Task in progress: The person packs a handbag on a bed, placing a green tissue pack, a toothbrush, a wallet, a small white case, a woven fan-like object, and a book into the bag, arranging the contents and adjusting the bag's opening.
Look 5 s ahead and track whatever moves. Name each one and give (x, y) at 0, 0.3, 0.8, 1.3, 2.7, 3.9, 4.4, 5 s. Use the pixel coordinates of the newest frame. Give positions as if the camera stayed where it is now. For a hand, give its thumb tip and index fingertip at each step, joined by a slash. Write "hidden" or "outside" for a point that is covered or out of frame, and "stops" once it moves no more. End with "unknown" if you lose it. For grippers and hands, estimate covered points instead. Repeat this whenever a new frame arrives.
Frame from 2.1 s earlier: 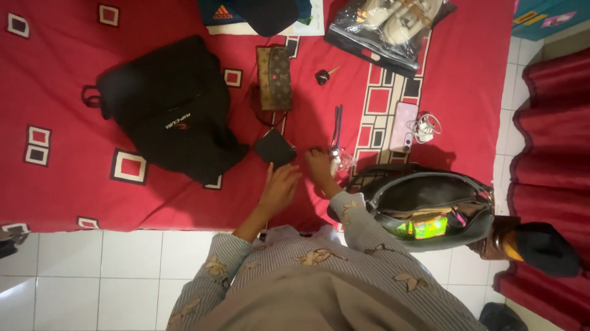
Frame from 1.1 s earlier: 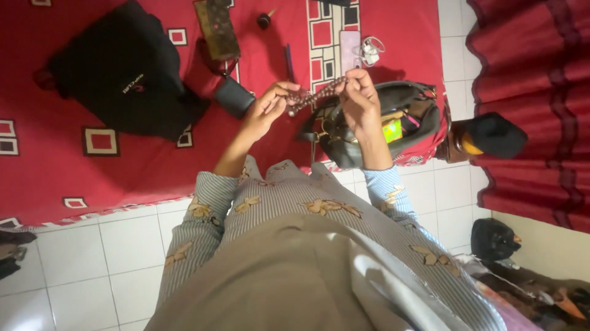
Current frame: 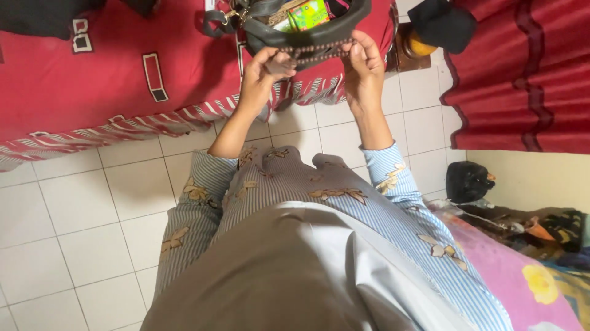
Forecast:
brown bead string: (315, 52) (316, 80) (313, 76) (341, 58) (343, 25) (341, 11) hidden hidden
dark grey leather handbag: (306, 22) (306, 22) (306, 22) (306, 22) (306, 22) (295, 2) outside outside
left hand: (286, 66)/(284, 54) (318, 81)/(317, 74) (311, 97)/(319, 80) (330, 70)/(336, 51) (321, 32)/(321, 22) (306, 41)/(295, 16) (289, 13)/outside (287, 6)/(285, 1)
right hand: (355, 47)/(355, 34) (326, 70)/(318, 63) (322, 81)/(309, 77) (355, 44)/(342, 42) (335, 22)/(335, 26) outside (324, 20)/(317, 15) (318, 43)/(308, 34)

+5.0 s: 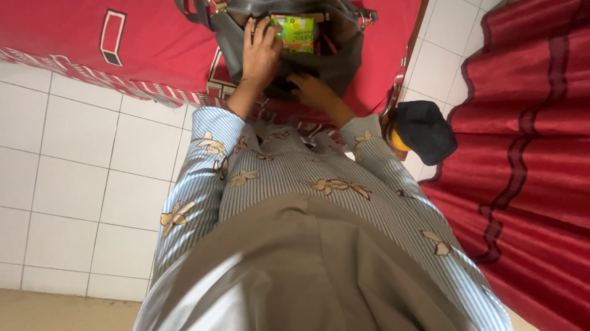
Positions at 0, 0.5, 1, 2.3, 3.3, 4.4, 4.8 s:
dark strap wristwatch: outside outside outside outside outside (231, 42) (242, 80)
dark grey leather handbag: (289, 44) (293, 37) (290, 20) (287, 46) stops
left hand: (278, 47)/(279, 41) (278, 54)/(282, 48) (269, 73)/(267, 50) (205, 23)/outside (207, 14)/outside (233, 49)/(233, 48) (228, 61)/(226, 64)
right hand: (293, 92)/(289, 79) (298, 99)/(300, 91) (291, 62)/(287, 57) (246, 1)/outside outside (268, 47)/(259, 46) (302, 71)/(280, 73)

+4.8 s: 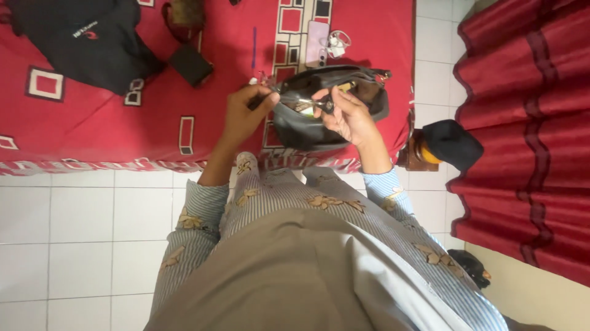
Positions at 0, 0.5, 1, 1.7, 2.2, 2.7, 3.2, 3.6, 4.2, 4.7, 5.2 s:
dark strap wristwatch: (302, 100) (306, 101) (320, 106) (315, 132) (324, 128) (313, 140) (330, 121) (373, 84) (310, 73) (273, 91) hidden
dark grey leather handbag: (330, 107) (330, 107) (330, 107) (330, 107) (330, 107) (330, 107) (330, 107) (330, 107) (330, 107) (256, 47) (257, 53)
left hand: (275, 96)/(273, 100) (264, 94)/(265, 96) (295, 114)/(295, 105) (302, 119)/(299, 110) (316, 141)/(314, 131) (299, 132)/(302, 127) (319, 122)/(320, 117) (336, 106)/(341, 91) (276, 113)/(272, 108) (261, 101)/(262, 104) (260, 114)/(265, 120)
right hand: (337, 87)/(318, 95) (355, 101)/(340, 94) (357, 97)/(355, 90) (324, 136)/(321, 128) (329, 127)/(336, 122) (317, 145)/(318, 136) (329, 128)/(326, 113) (377, 91)/(373, 77) (310, 86)/(308, 74) (277, 100)/(277, 89) (277, 102)/(272, 96)

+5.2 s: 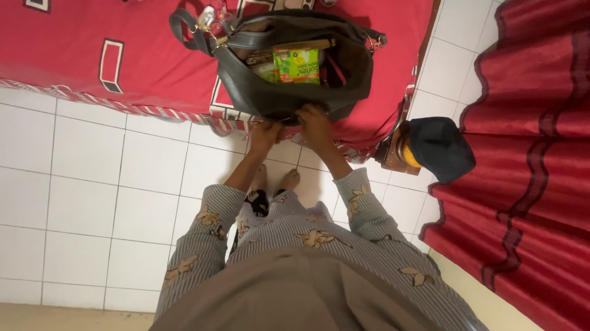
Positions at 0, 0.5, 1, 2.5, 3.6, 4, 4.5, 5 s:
dark grey leather handbag: (295, 66) (300, 70) (303, 82) (320, 183) stops
left hand: (279, 124)/(282, 130) (282, 123)/(283, 128) (292, 139)/(289, 121) (253, 158)/(244, 138) (225, 118)/(214, 97) (219, 124)/(210, 105) (222, 102)/(217, 79) (221, 93)/(222, 73)
right hand: (302, 119)/(298, 111) (290, 135)/(291, 127) (307, 137)/(300, 118) (275, 161)/(274, 141) (257, 101)/(253, 84) (250, 108)/(245, 90) (294, 87)/(291, 72) (259, 87)/(266, 68)

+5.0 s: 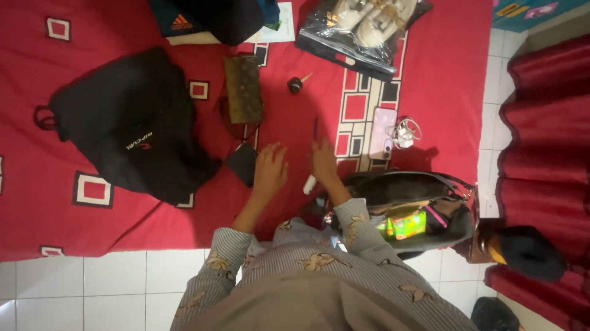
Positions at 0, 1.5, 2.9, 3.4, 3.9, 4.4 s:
small white case: (310, 184) (353, 220) (407, 286) (400, 279) (393, 272) (400, 283)
thin blue toothbrush: (315, 133) (375, 196) hidden hidden (402, 234) (407, 248)
left hand: (284, 163)/(284, 147) (344, 200)/(344, 181) (360, 226)/(364, 211) (363, 220)/(361, 206) (360, 226)/(358, 209) (363, 234)/(361, 213)
right hand: (310, 153)/(314, 138) (376, 179)/(373, 173) (383, 228)/(393, 210) (393, 219)/(385, 213) (384, 216)/(379, 210) (380, 233)/(388, 223)

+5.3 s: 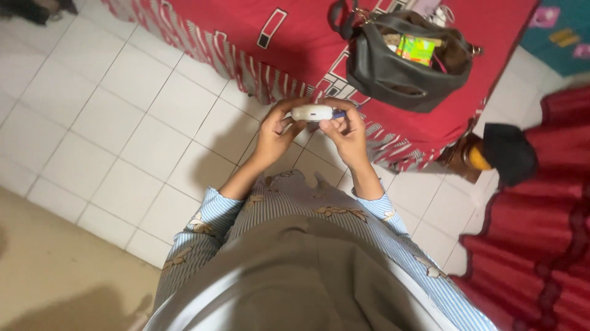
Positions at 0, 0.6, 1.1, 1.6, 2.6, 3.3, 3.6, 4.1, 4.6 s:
small white case: (312, 113) (279, 144) (271, 160) (276, 158) (344, 147) (417, 149) (421, 123) (444, 56) (418, 46)
thin blue toothbrush: (337, 114) (313, 135) (291, 154) (299, 147) (372, 148) (470, 136) hidden hidden hidden
dark grey leather handbag: (409, 61) (409, 61) (409, 61) (409, 61) (409, 61) (409, 61) (409, 61) (409, 61) outside
left hand: (304, 123)/(303, 100) (276, 155)/(264, 139) (269, 162)/(264, 146) (278, 169)/(267, 151) (341, 156)/(344, 136) (411, 154)/(415, 134) (419, 130)/(415, 118) (377, 64)/(378, 63) (369, 68)/(367, 76)
right hand: (324, 122)/(327, 106) (297, 148)/(292, 134) (284, 166)/(278, 153) (288, 160)/(283, 144) (363, 143)/(362, 132) (433, 154)/(458, 132) (430, 127)/(446, 102) (446, 66)/(449, 47) (420, 55)/(419, 38)

